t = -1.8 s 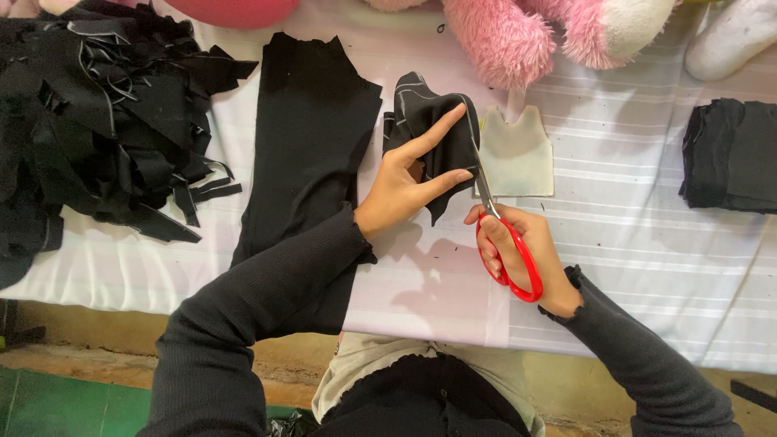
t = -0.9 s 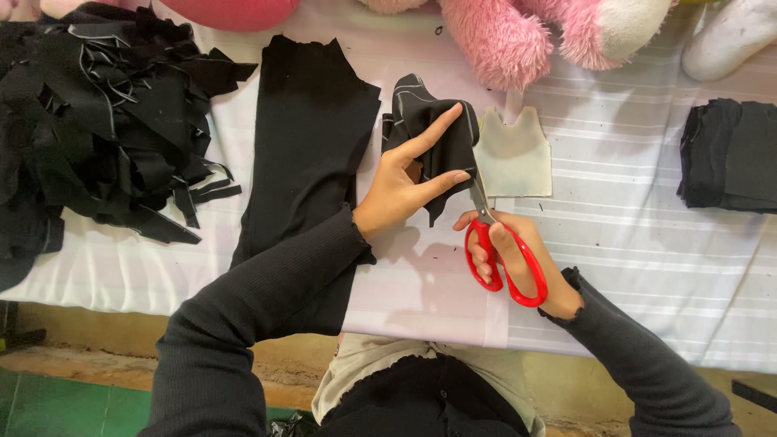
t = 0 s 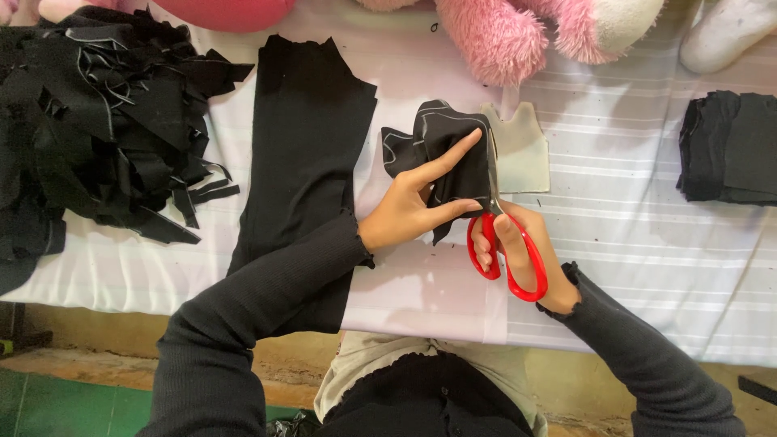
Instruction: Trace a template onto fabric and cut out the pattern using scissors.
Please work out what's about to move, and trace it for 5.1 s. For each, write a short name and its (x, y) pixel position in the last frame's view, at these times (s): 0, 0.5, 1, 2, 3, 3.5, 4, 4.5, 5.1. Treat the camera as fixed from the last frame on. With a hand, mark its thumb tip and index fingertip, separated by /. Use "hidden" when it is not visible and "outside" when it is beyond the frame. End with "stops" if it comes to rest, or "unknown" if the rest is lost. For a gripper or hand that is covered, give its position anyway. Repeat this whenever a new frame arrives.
small black fabric piece with chalk outline: (449, 159) (448, 160) (440, 164) (448, 169) (451, 171) (442, 170) stops
left hand: (478, 206)/(474, 132) (477, 206)/(474, 133) (461, 174)/(462, 129) (465, 190)/(463, 126) (469, 196)/(467, 131) (457, 181)/(462, 125) (453, 190)/(463, 127) (454, 190)/(463, 128) (461, 188)/(459, 120)
right hand: (497, 208)/(472, 241) (496, 207)/(481, 245) (489, 209)/(466, 230) (500, 216)/(469, 247) (496, 206)/(488, 249) (494, 217)/(463, 231) (488, 215)/(465, 232) (491, 217)/(464, 230) (487, 215)/(470, 233)

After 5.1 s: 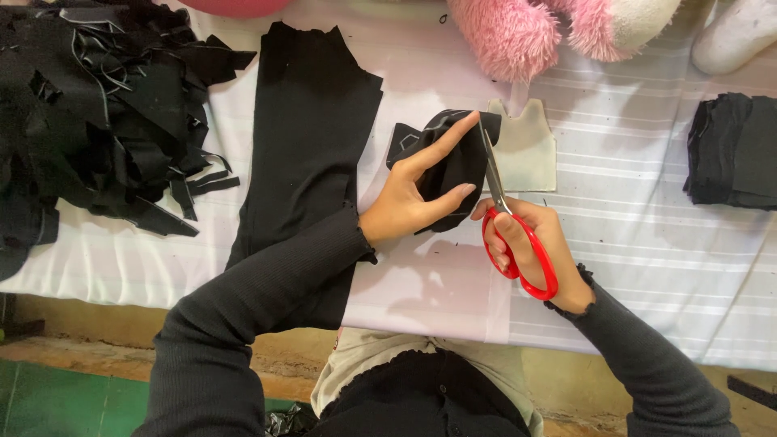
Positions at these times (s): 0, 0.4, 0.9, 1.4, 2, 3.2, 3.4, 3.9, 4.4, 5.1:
left hand: (471, 184)/(471, 114) (465, 170)/(465, 113) (467, 170)/(463, 106) (465, 162)/(459, 108) (466, 162)/(457, 101) (466, 163)/(454, 98) (468, 169)/(458, 101) (480, 197)/(476, 120) stops
right hand: (496, 212)/(476, 230) (493, 218)/(478, 234) (493, 215)/(479, 234) (493, 216)/(474, 232) (491, 216)/(472, 231) (493, 220)/(476, 233) (504, 226)/(465, 230) (503, 215)/(477, 247) (500, 208)/(489, 251) (500, 204)/(495, 252)

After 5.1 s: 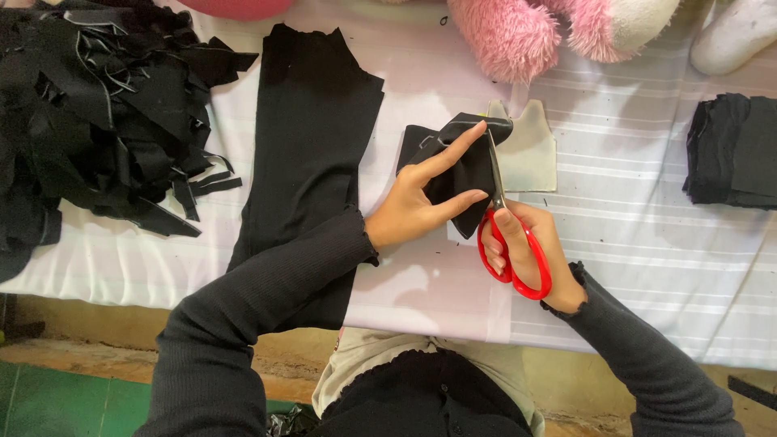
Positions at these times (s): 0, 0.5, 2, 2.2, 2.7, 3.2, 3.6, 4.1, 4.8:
red-handled scissors: (503, 212) (499, 217) (506, 225) (508, 226) (517, 218) (518, 216) (517, 218) (506, 233) (507, 237)
small black fabric piece with chalk outline: (460, 172) (438, 152) (455, 178) (456, 178) (444, 165) (444, 174) (439, 171) (440, 182) (438, 185)
left hand: (482, 196)/(477, 123) (460, 155)/(462, 111) (458, 204)/(470, 108) (460, 205)/(470, 107) (463, 171)/(458, 90) (436, 150)/(455, 153) (445, 156)/(465, 137) (449, 192)/(481, 158) (453, 203)/(479, 178)
right hand: (499, 204)/(495, 252) (494, 216)/(471, 232) (504, 239)/(480, 241) (504, 237)/(482, 241) (511, 221)/(490, 235) (510, 215)/(491, 231) (516, 227)/(489, 233) (514, 260)/(477, 248) (506, 266)/(481, 251)

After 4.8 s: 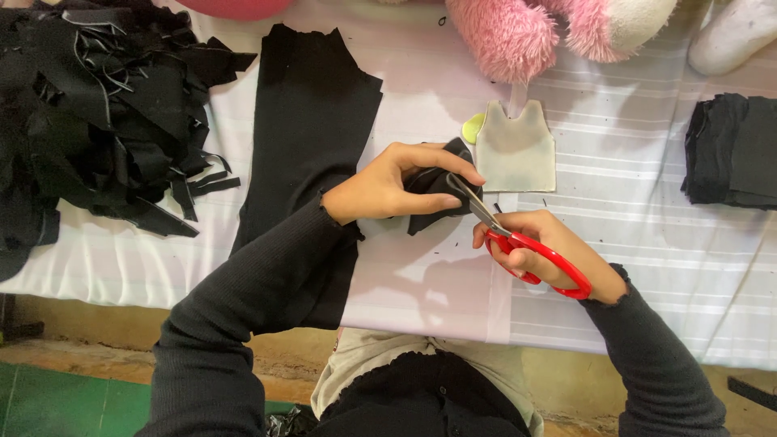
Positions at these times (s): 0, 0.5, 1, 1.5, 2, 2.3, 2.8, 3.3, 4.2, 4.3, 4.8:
left hand: (452, 202)/(478, 176) (453, 209)/(484, 171) (452, 213)/(484, 176) (441, 205)/(467, 178) (434, 210)/(468, 181) (435, 209)/(466, 177) (439, 196)/(467, 160) (442, 188)/(463, 145) (461, 199)/(481, 141) (460, 200)/(483, 142) (459, 213)/(485, 144)
right hand: (505, 264)/(480, 249) (500, 262)/(477, 248) (492, 263)/(481, 247) (501, 265)/(485, 256) (497, 264)/(499, 266) (496, 262)/(495, 267) (501, 245)/(488, 254) (502, 234)/(488, 250) (500, 257)/(478, 242) stops

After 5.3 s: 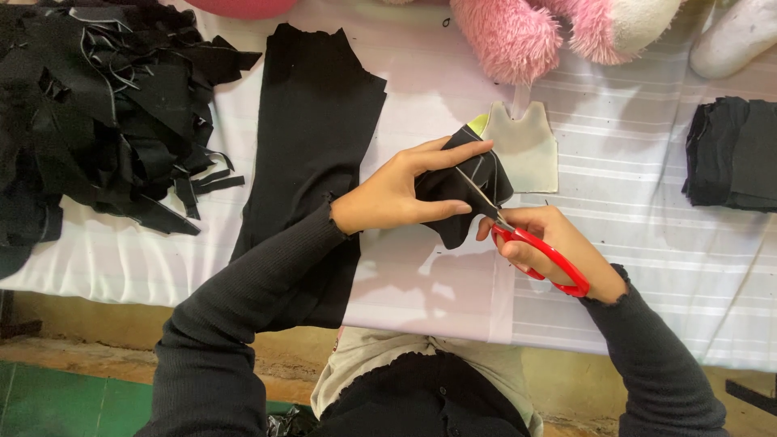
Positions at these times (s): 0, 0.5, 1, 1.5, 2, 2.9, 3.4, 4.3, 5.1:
small black fabric piece with chalk outline: (455, 186) (463, 174) (465, 169) (465, 169) (465, 168) (466, 167) (456, 160) (458, 185) (457, 186)
left hand: (465, 208)/(485, 143) (458, 186)/(472, 131) (460, 178)/(469, 120) (460, 177)/(463, 118) (462, 178)/(460, 123) (462, 190)/(466, 127) (462, 169)/(461, 110) (455, 203)/(482, 135) (456, 207)/(481, 136)
right hand: (496, 251)/(487, 249) (501, 239)/(496, 255) (507, 221)/(487, 236) (506, 220)/(501, 248) (512, 221)/(503, 248) (504, 216)/(483, 234) (520, 235)/(476, 234) (503, 243)/(480, 247) (504, 251)/(483, 250)

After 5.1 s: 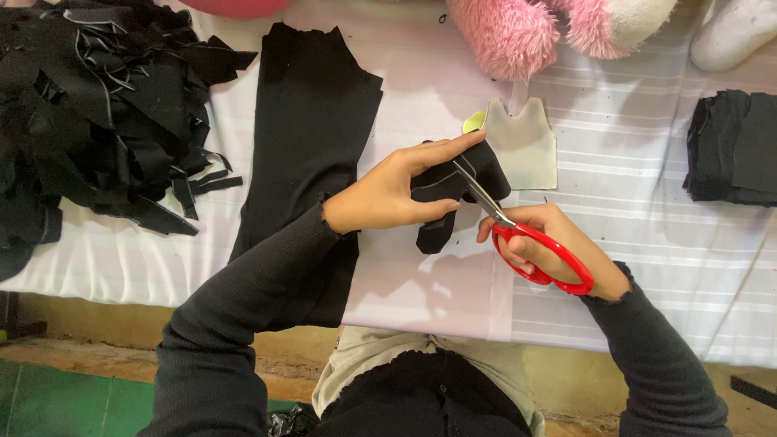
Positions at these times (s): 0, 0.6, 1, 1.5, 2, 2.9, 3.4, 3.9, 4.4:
small black fabric piece with chalk outline: (455, 183) (453, 184) (452, 183) (452, 183) (453, 183) (448, 179) (432, 166) (430, 173) (430, 161)
left hand: (454, 204)/(479, 132) (455, 208)/(480, 134) (455, 206)/(480, 131) (455, 208)/(482, 133) (455, 209)/(481, 133) (450, 188)/(458, 141) (428, 132)/(420, 113) (431, 142)/(455, 140) (452, 162)/(450, 131)
right hand: (503, 249)/(482, 247) (502, 250)/(478, 245) (505, 251)/(478, 244) (498, 243)/(484, 244) (495, 238)/(490, 252) (527, 240)/(477, 225) (517, 235)/(474, 224) (505, 237)/(468, 222) (503, 239)/(464, 227)

